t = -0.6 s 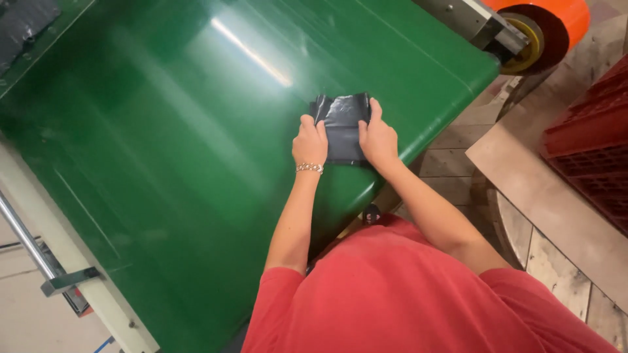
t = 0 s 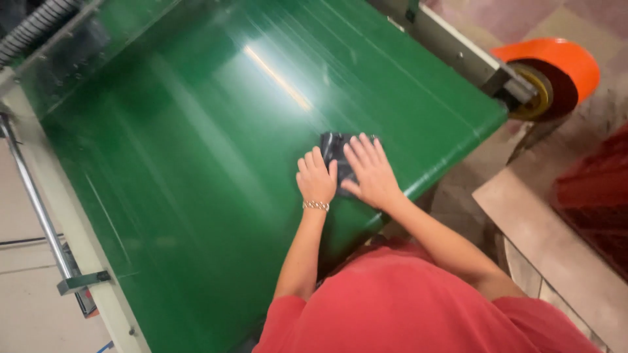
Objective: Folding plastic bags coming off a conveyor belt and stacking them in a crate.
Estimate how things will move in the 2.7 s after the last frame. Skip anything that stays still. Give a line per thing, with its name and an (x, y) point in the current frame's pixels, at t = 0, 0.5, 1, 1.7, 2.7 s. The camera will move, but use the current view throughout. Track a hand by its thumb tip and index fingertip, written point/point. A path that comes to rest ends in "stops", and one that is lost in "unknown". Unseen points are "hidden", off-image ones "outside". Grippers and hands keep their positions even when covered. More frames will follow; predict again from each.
folded black plastic bag: (342, 162) (372, 172) (505, 227) (605, 269) hidden
left hand: (336, 160)/(316, 148) (359, 160)/(351, 152) (462, 214)/(468, 206) (403, 220)/(402, 218) (350, 223)/(335, 214)
right hand: (341, 187)/(344, 146) (360, 175)/(377, 128) (525, 231)/(535, 217) (545, 230)/(557, 221) (347, 219)/(336, 206)

